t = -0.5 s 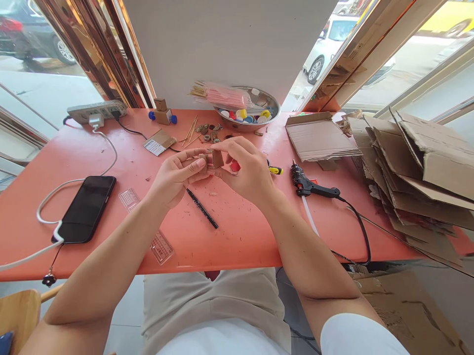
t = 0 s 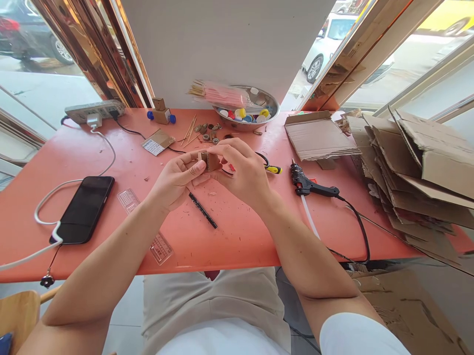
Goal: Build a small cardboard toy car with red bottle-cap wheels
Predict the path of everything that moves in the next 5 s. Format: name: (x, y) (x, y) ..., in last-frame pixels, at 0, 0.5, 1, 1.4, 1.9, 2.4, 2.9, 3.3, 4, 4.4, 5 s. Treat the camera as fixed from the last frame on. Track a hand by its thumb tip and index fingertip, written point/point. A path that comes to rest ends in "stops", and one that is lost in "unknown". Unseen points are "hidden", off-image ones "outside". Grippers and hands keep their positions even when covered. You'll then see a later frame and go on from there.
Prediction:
small folded brown cardboard piece: (213, 162) (212, 164) (212, 163) (214, 162) (213, 164) (213, 163) (212, 164) (212, 163) (208, 161) (200, 158) (203, 160)
left hand: (211, 160)/(213, 157) (209, 159)/(211, 153) (211, 154)/(216, 157) (215, 159)/(217, 160) (219, 167)/(215, 161) (218, 167)/(217, 163) (217, 165)/(218, 158) (219, 167)/(219, 160) (213, 156)/(209, 165) (200, 149)/(201, 156) (197, 151)/(206, 155)
right hand: (202, 168)/(200, 156) (200, 170)/(200, 160) (197, 170)/(201, 158) (202, 168)/(205, 160) (206, 170)/(203, 161) (207, 169)/(201, 160) (208, 169)/(203, 160) (209, 169)/(202, 160) (202, 167)/(191, 154) (206, 161)/(184, 148) (206, 158)/(192, 149)

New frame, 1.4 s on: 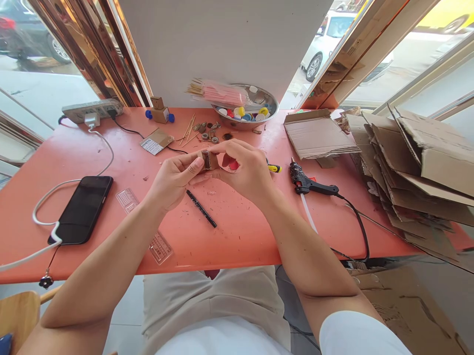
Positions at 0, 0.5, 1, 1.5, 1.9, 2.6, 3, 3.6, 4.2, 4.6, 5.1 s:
small cardboard piece with white label: (206, 161) (203, 161) (203, 160) (202, 161) (202, 160) hidden hidden hidden hidden (197, 155) (204, 158)
small folded brown cardboard piece: (213, 161) (212, 163) (212, 162) (211, 163) (211, 162) (207, 160) (199, 157) (202, 159) (201, 158) (204, 156) (214, 156)
left hand: (214, 158)/(216, 159) (218, 166)/(214, 159) (216, 166)/(216, 162) (216, 164)/(217, 157) (218, 166)/(218, 159) (212, 155)/(208, 164) (199, 148)/(200, 155) (195, 150)/(205, 154) (195, 152)/(202, 154) (197, 148)/(200, 147) (197, 139)/(204, 158)
right hand: (201, 167)/(204, 159) (205, 169)/(202, 160) (206, 168)/(200, 159) (207, 168)/(202, 158) (208, 168)/(201, 159) (201, 166)/(190, 153) (205, 160)/(182, 147) (205, 157)/(191, 148) (203, 160)/(189, 148) (195, 167)/(188, 148) (209, 158)/(194, 142)

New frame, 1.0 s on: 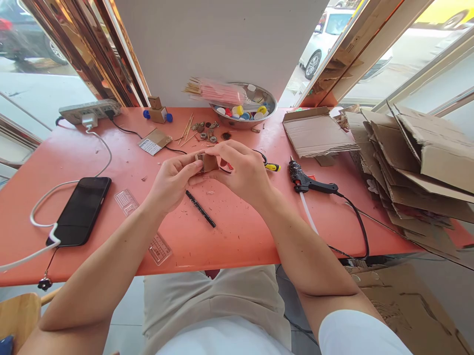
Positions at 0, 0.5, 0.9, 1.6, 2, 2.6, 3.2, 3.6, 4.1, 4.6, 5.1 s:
small cardboard piece with white label: (201, 160) (199, 160) (199, 160) hidden hidden hidden hidden (194, 155) (202, 158) (201, 173) (200, 170)
small folded brown cardboard piece: (210, 162) (209, 162) (209, 162) (205, 160) (197, 157) (200, 159) (199, 158) (202, 156) (212, 156) (205, 162) (205, 158)
left hand: (214, 166)/(214, 162) (213, 164)/(215, 156) (216, 166)/(216, 159) (209, 155)/(206, 164) (196, 148)/(198, 154) (193, 150)/(203, 154) (193, 152)/(199, 154) (195, 148)/(198, 146) (194, 139)/(202, 158) (200, 150)/(209, 157) (200, 151)/(198, 158)
right hand: (204, 167)/(198, 158) (205, 168)/(200, 158) (206, 167)/(199, 159) (199, 166)/(188, 153) (203, 160)/(180, 147) (203, 157)/(189, 148) (201, 159)/(186, 148) (193, 167)/(186, 148) (207, 158)/(192, 142) (195, 160)/(197, 158) (193, 163)/(202, 150)

